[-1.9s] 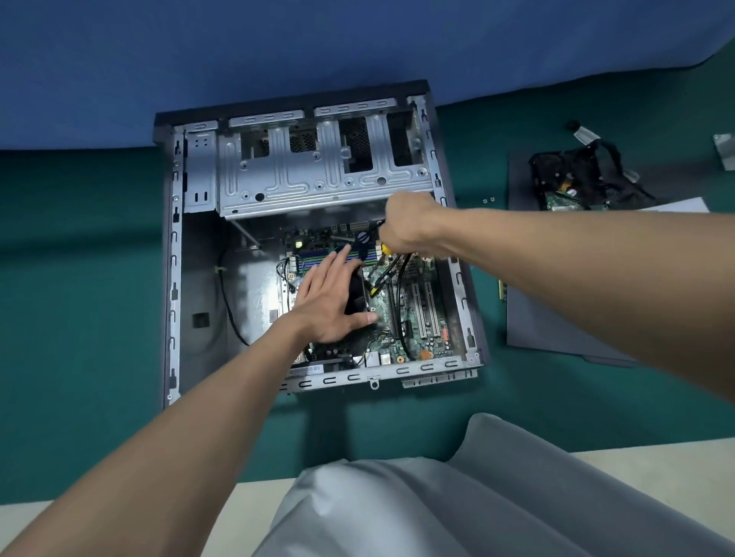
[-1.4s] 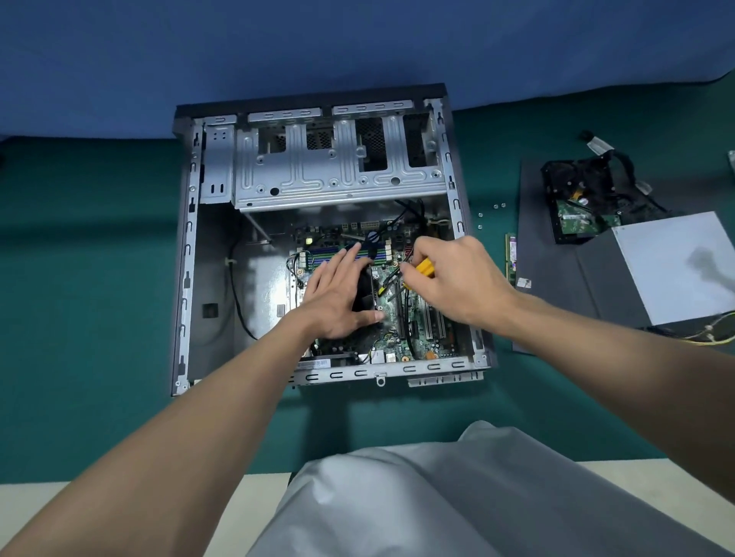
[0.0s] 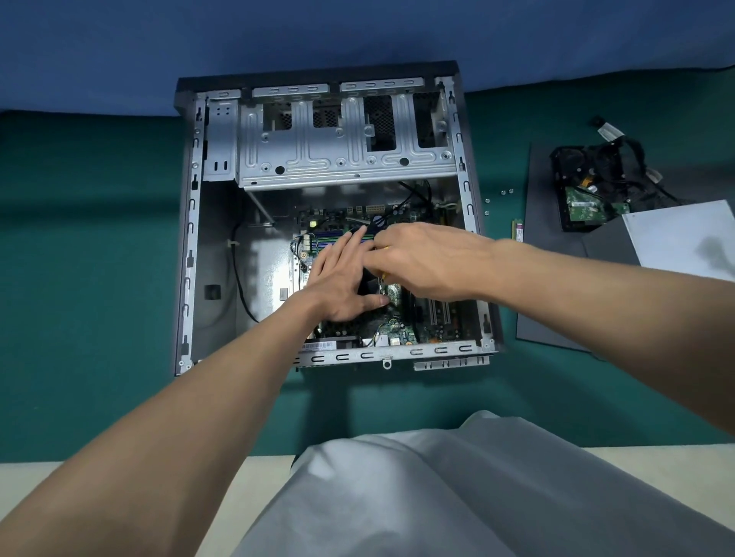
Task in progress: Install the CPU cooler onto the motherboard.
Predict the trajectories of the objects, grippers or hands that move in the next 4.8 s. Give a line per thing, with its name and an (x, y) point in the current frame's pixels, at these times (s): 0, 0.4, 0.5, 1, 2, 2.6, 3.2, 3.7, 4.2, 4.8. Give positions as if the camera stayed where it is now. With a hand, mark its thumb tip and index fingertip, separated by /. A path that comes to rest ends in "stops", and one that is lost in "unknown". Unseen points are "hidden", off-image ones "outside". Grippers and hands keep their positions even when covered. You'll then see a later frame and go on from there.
yellow-handled screwdriver: (384, 279) (392, 276) (397, 267) (396, 276) hidden hidden hidden hidden hidden hidden
left hand: (388, 296)/(374, 229) (388, 298)/(378, 238) (387, 297)/(376, 235) (383, 297)/(376, 236) (383, 299)/(376, 235) (377, 298)/(371, 233) (362, 301)/(368, 238) (365, 301)/(369, 250) (361, 302)/(368, 233) (361, 302)/(365, 232)
right hand: (379, 270)/(377, 268) (390, 258)/(408, 267) (395, 264)/(399, 248) (395, 251)/(401, 257) (402, 269)/(412, 276) (394, 267)/(405, 273) (387, 273)/(399, 281) (378, 273)/(381, 269) (373, 280)/(376, 275) (378, 279)/(386, 276)

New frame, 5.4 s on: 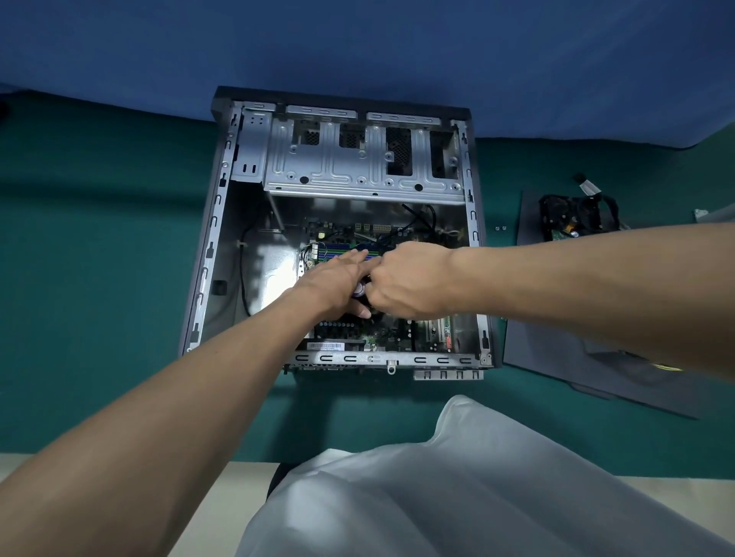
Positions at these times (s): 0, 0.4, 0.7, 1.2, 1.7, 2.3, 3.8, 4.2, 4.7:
right hand: (381, 295)/(387, 294) (408, 290)/(410, 283) (395, 290)/(406, 292) (385, 288)/(398, 290) (390, 297)/(377, 273) (396, 298)/(389, 275) (401, 273)/(405, 282) (389, 288)/(395, 291) (401, 281)/(395, 277)

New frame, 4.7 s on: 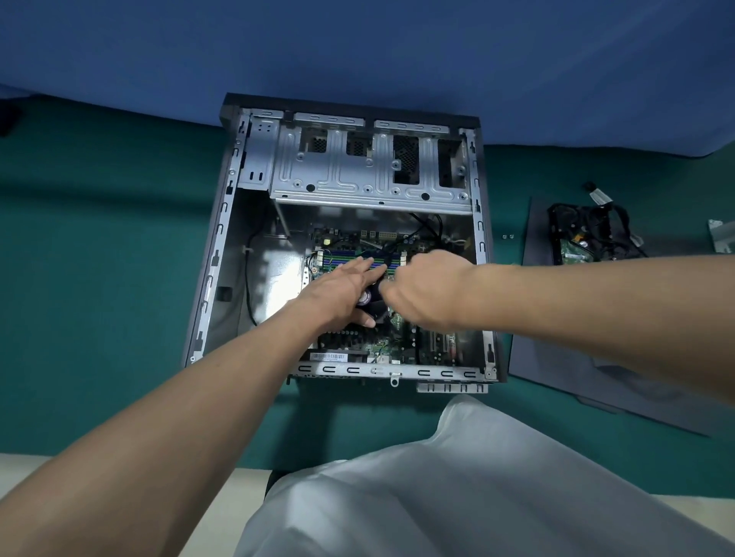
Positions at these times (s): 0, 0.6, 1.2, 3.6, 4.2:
left hand: (367, 322)/(384, 259) (387, 310)/(381, 256) (388, 315)/(384, 257) stops
right hand: (406, 292)/(400, 288) (395, 294)/(393, 289) (394, 302)/(392, 291) (416, 293)/(413, 292) (401, 288)/(404, 275)

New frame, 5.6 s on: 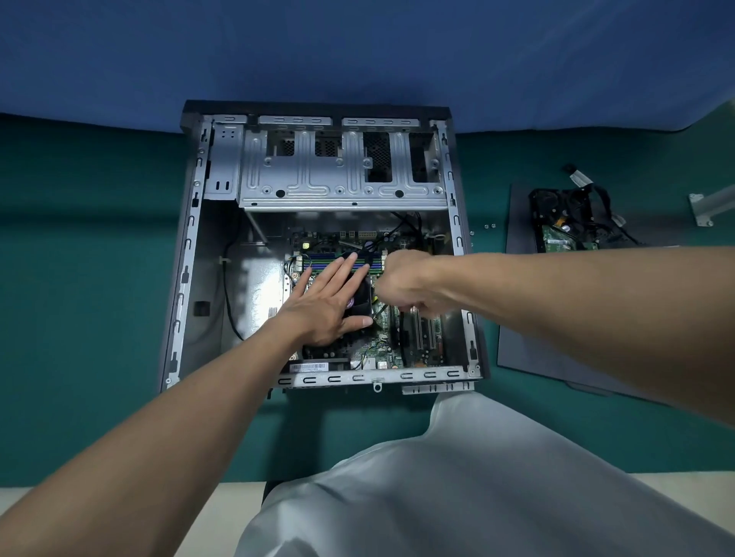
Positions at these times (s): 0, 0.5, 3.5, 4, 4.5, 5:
yellow-handled screwdriver: (387, 304) hidden hidden (377, 313) (384, 301) (391, 289)

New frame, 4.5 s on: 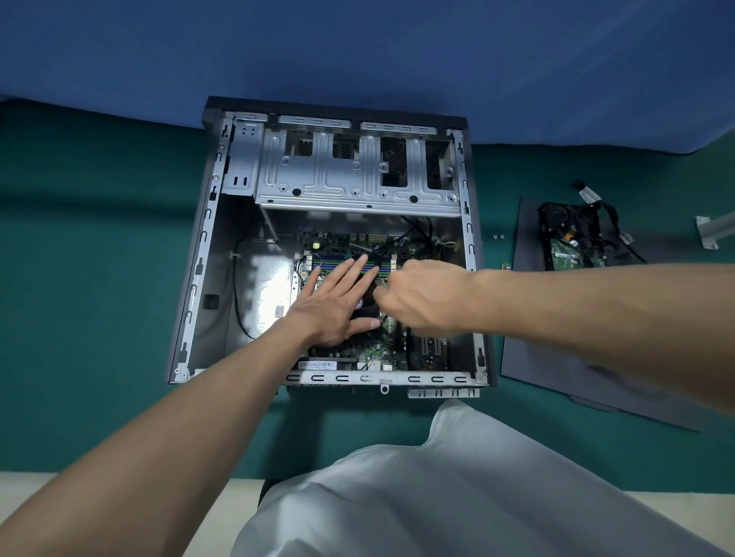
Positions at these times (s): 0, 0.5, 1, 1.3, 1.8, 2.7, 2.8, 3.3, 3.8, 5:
yellow-handled screwdriver: (393, 304) (401, 293) (409, 280) (414, 236) (343, 239) (339, 243) (332, 249) (313, 268) (314, 265) (307, 263)
left hand: (379, 319)/(375, 264) (378, 320)/(375, 264) (381, 320)/(376, 267) (387, 321)/(403, 277) (370, 312)/(396, 296) (359, 318)/(396, 302) (361, 318)/(397, 301) (361, 314)/(391, 303) (361, 320)/(394, 302) (356, 324)/(391, 301)
right hand: (394, 295)/(399, 296) (386, 296)/(391, 299) (414, 275)/(426, 280) (401, 236)/(408, 234) (332, 243)/(336, 241) (330, 250)/(328, 248) (330, 251)/(324, 251) (315, 255)/(333, 250) (318, 260)/(335, 252) (316, 256)/(329, 245)

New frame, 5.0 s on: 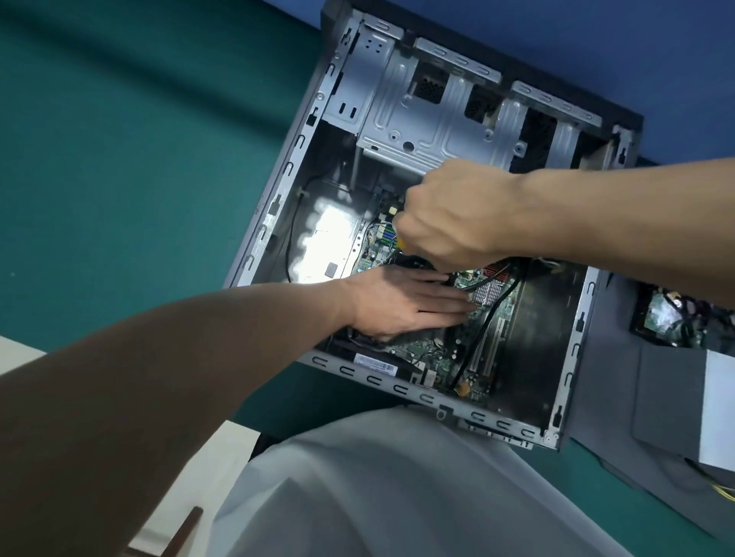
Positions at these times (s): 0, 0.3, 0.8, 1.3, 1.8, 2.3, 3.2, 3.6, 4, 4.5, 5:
yellow-handled screwdriver: (401, 242) (412, 243) (400, 236) (403, 240) (405, 235) (415, 233) hidden hidden hidden hidden (398, 247)
left hand: (412, 314)/(461, 305) (417, 314)/(463, 308) (410, 318)/(464, 310) (409, 318)/(466, 309) (409, 319)/(463, 309) (411, 318)/(467, 311) (385, 334)/(430, 295) (403, 339)/(446, 306) (410, 312)/(466, 309) (417, 308)/(466, 308) (406, 314)/(463, 307)
right hand: (413, 236)/(438, 232) (421, 247)/(435, 244) (401, 227)/(424, 229) (403, 228)/(422, 235) (400, 218)/(418, 221) (405, 211)/(436, 222) (387, 239)/(408, 247) (380, 229)/(390, 229) (396, 233)/(414, 236) (416, 248)/(425, 253) (403, 227)/(416, 229)

